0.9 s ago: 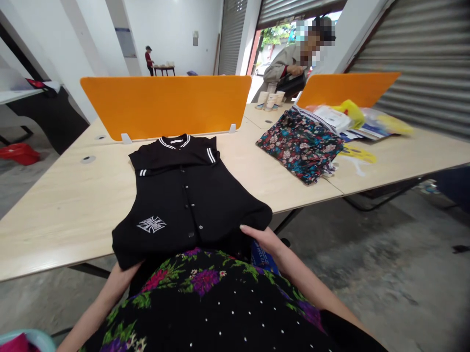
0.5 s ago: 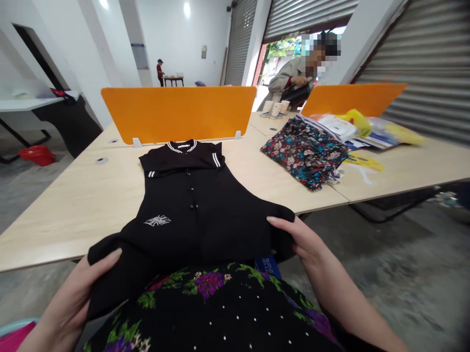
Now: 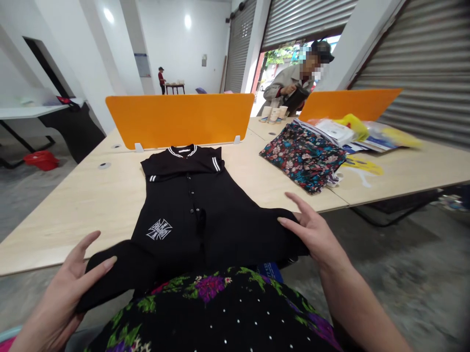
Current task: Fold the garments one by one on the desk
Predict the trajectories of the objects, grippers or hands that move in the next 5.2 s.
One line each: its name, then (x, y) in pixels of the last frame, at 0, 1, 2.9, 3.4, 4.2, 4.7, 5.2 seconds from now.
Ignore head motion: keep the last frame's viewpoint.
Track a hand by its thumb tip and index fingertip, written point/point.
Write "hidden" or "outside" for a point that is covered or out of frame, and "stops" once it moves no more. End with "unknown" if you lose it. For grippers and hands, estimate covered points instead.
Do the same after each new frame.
black cardigan with white-striped trim: (192, 217) (188, 203) (185, 205) (187, 211) (186, 204) (188, 202) (186, 196)
right hand: (277, 219)/(276, 200) (257, 187)/(257, 186) (225, 179)/(226, 179) (221, 168)/(225, 168) (213, 168)/(215, 161) (205, 175)/(205, 170) (230, 175)/(228, 178)

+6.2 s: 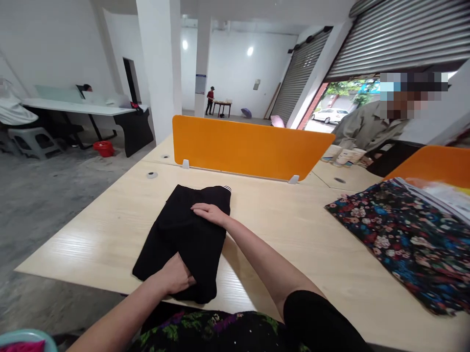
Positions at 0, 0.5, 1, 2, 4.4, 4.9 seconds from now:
black cardigan with white-striped trim: (187, 238) (176, 244) (175, 249) (176, 249) hidden hidden
dark floral shirt: (411, 240) (411, 240) (411, 240) (411, 240) (411, 240) (418, 229)
right hand: (194, 212)/(189, 208) (152, 257)/(147, 246) (181, 224)/(180, 213) (188, 226)/(183, 217) (309, 257)/(304, 253) (449, 270)/(454, 270)

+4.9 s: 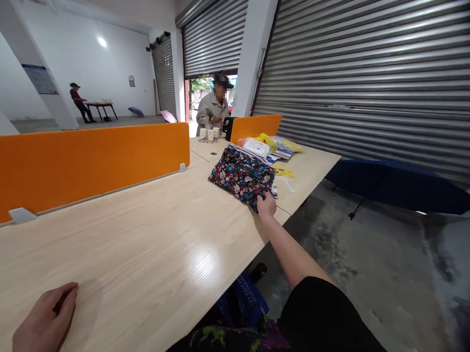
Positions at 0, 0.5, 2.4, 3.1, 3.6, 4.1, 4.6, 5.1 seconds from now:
dark floral shirt: (243, 177) (92, 266) outside outside (53, 346) outside (80, 347) outside
right hand: (258, 193)/(260, 191) (145, 264)/(141, 260) (133, 300)/(122, 304) (175, 226)/(169, 232) (143, 303)/(140, 319) (172, 265)/(165, 276) (151, 242)/(151, 238) (153, 221)/(155, 216)

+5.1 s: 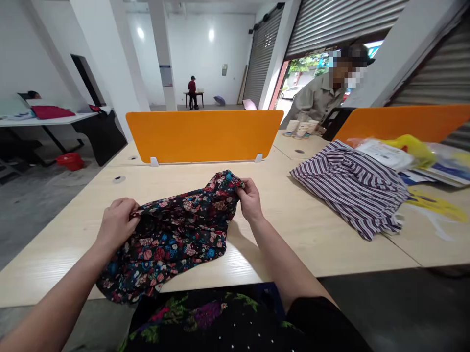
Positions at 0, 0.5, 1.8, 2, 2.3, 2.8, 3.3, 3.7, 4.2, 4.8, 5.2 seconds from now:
dark floral shirt: (173, 235) (197, 210) (176, 207) (178, 205) (177, 213) (184, 207) (183, 205) (179, 212) (179, 213) (187, 230) (188, 231)
left hand: (138, 214)/(136, 215) (79, 189)/(90, 180) (120, 224)/(118, 217) (151, 249)/(153, 246) (152, 250)/(155, 254) (155, 256)/(155, 250) (168, 240)/(163, 245) (140, 260)/(146, 250) (98, 248)/(90, 243) (154, 226)/(152, 212) (159, 196)/(155, 189)
right hand: (235, 187)/(236, 184) (322, 122)/(315, 121) (229, 214)/(226, 207) (200, 254)/(194, 252) (217, 247)/(207, 241) (251, 223)/(249, 222) (244, 227)/(246, 230) (246, 228)/(248, 232) (248, 226)/(250, 231) (218, 218)/(216, 205) (217, 193)/(220, 185)

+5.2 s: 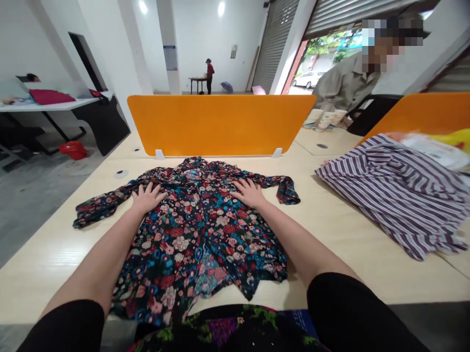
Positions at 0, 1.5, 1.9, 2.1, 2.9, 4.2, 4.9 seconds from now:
dark floral shirt: (197, 233) (209, 217) (207, 213) (206, 229) (206, 237) (195, 217) (191, 212)
left hand: (165, 193)/(160, 184) (161, 255)/(159, 249) (165, 270)/(171, 266) (165, 292)/(158, 299) (219, 233)/(218, 223) (229, 240)/(230, 221) (228, 238)/(230, 220)
right hand: (231, 193)/(233, 182) (266, 233)/(262, 237) (267, 258)/(258, 258) (279, 274)/(275, 276) (225, 224)/(222, 208) (201, 162)/(207, 165) (209, 151)/(204, 150)

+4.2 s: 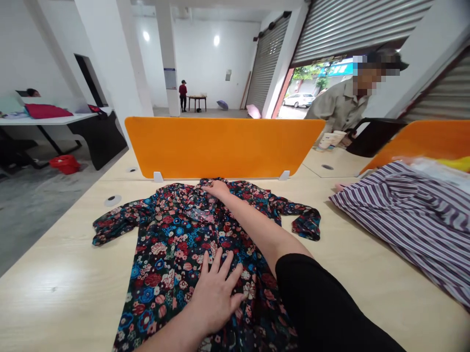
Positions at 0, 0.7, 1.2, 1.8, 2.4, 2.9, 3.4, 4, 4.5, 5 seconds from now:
dark floral shirt: (200, 259) (195, 254) (197, 254) (199, 254) (197, 253) (194, 251) (199, 259) (210, 278) (208, 268) (214, 273)
right hand: (205, 187)/(211, 189) (213, 174)/(208, 173) (211, 184)/(215, 182) (218, 186)/(221, 186) (215, 184)/(215, 185) (216, 190)/(215, 182) unknown

